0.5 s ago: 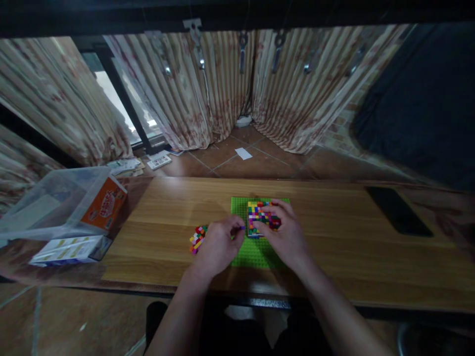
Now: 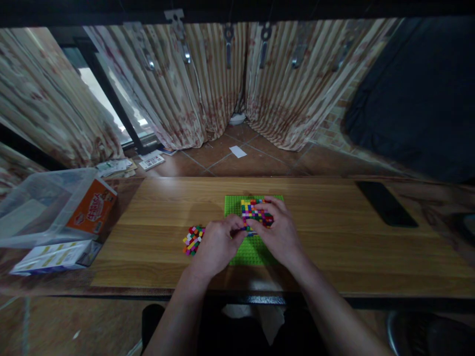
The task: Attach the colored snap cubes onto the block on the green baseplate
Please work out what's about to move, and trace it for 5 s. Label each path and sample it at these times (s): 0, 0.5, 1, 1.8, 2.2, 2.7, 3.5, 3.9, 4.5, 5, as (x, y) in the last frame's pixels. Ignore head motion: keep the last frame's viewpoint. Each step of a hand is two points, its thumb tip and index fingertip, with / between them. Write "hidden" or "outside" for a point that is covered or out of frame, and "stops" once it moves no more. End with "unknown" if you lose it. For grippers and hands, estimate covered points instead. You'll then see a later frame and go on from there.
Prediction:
left hand: (244, 232)/(248, 234) (247, 231)/(246, 234) (246, 231)/(244, 235) (239, 229)/(242, 231) (240, 207)/(241, 198) (242, 218)/(237, 203) (244, 217)/(235, 203) (244, 219)/(237, 202) (247, 218)/(241, 204) (248, 222)/(242, 208)
right hand: (250, 219)/(254, 209) (249, 221)/(252, 209) (249, 222)/(252, 209) (272, 201)/(268, 196) (271, 197)/(266, 195) (270, 202)/(264, 197) (268, 202)/(259, 200) stops

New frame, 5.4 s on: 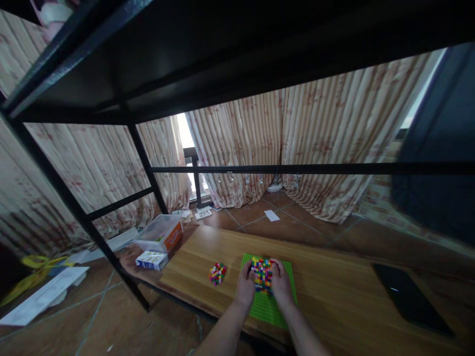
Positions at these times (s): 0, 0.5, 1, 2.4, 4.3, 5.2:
left hand: (255, 272)/(254, 261) (256, 272)/(255, 261) (258, 271)/(257, 259) (258, 272)/(257, 260) (257, 257)/(263, 259) (261, 261)/(261, 254)

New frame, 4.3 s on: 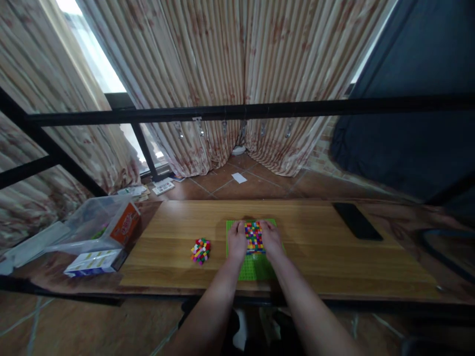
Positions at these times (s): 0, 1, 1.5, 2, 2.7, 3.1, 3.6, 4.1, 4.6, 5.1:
left hand: (243, 224)/(248, 225) (247, 227)/(245, 220) (246, 227)/(244, 220) (187, 243)/(190, 232) (197, 263)/(203, 253) (195, 259)/(202, 253) (197, 257)/(200, 252) (195, 255)/(201, 253) (197, 254)/(201, 250) (194, 252)/(199, 249)

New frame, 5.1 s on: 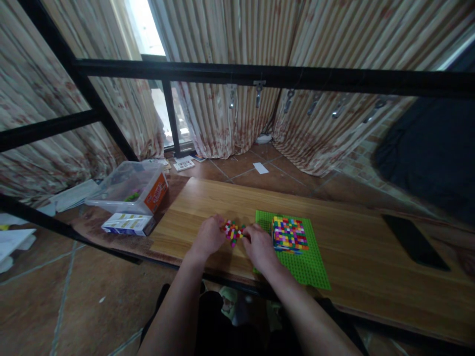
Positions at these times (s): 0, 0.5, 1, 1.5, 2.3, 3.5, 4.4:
handful of colored snap cubes: hidden (230, 221) (229, 222) (224, 219) (231, 222) (242, 222) (236, 222)
left hand: (222, 232)/(227, 231) (234, 220)/(238, 220) (229, 210)/(235, 220) (224, 212)/(226, 211) (235, 213)/(236, 214) (243, 210)/(245, 213) (237, 215)/(239, 215)
right hand: (246, 238)/(241, 240) (247, 233)/(243, 236) (235, 222)/(231, 222) (250, 237)/(243, 237) (238, 225)/(231, 225) (247, 211)/(246, 209) (248, 209)/(244, 209)

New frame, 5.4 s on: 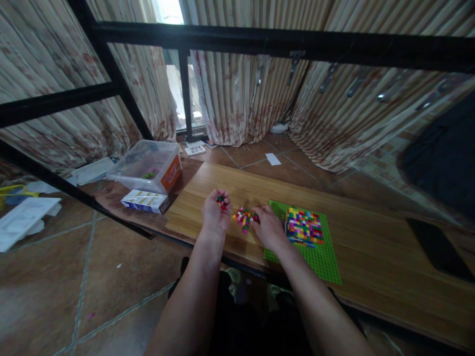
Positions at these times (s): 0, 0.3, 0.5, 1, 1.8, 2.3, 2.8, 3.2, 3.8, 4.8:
handful of colored snap cubes: (222, 202) (230, 205) (233, 205) (237, 207) (226, 204) (235, 209) (253, 213) (259, 207) (237, 206) (226, 203)
left hand: (222, 193)/(222, 193) (228, 194)/(230, 195) (232, 196)/(234, 197) (234, 196)/(238, 197) (227, 196)/(227, 194) (238, 198)/(239, 199) (262, 197)/(259, 213) (265, 197)/(261, 212) (238, 194)/(238, 199) (230, 191)/(228, 197)
right hand: (253, 221)/(249, 213) (253, 218)/(249, 220) (255, 218)/(252, 221) (258, 211)/(254, 212) (242, 231)/(246, 228) (255, 224)/(251, 225) (262, 207)/(262, 196) (265, 204)/(268, 195) (260, 203)/(255, 197) (255, 225)/(250, 218)

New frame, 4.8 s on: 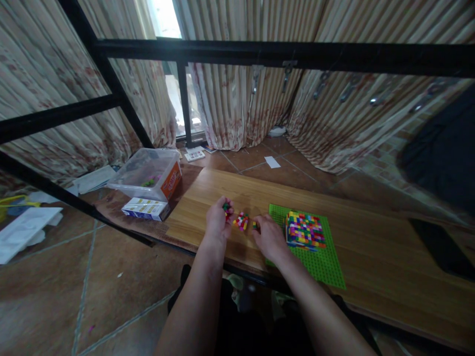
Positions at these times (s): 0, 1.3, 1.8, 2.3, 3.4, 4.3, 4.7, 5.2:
handful of colored snap cubes: (226, 209) (246, 220) (223, 208) (237, 215) (218, 208) (246, 216) (248, 217) (251, 217)
yellow snap cube: (255, 224) hidden (253, 222) (248, 210) hidden hidden hidden hidden
left hand: (229, 197)/(228, 202) (249, 210)/(251, 211) (221, 196)/(222, 201) (230, 204)/(236, 203) (212, 195)/(216, 199) (254, 198)/(252, 214) (257, 200)/(252, 214) (259, 199)/(256, 212)
right hand: (256, 230)/(250, 223) (253, 217)/(251, 208) (257, 225)/(254, 220) (248, 212)/(245, 212) (246, 229)/(249, 227) (257, 210)/(253, 212) (257, 208)/(252, 214) (258, 208)/(251, 210)

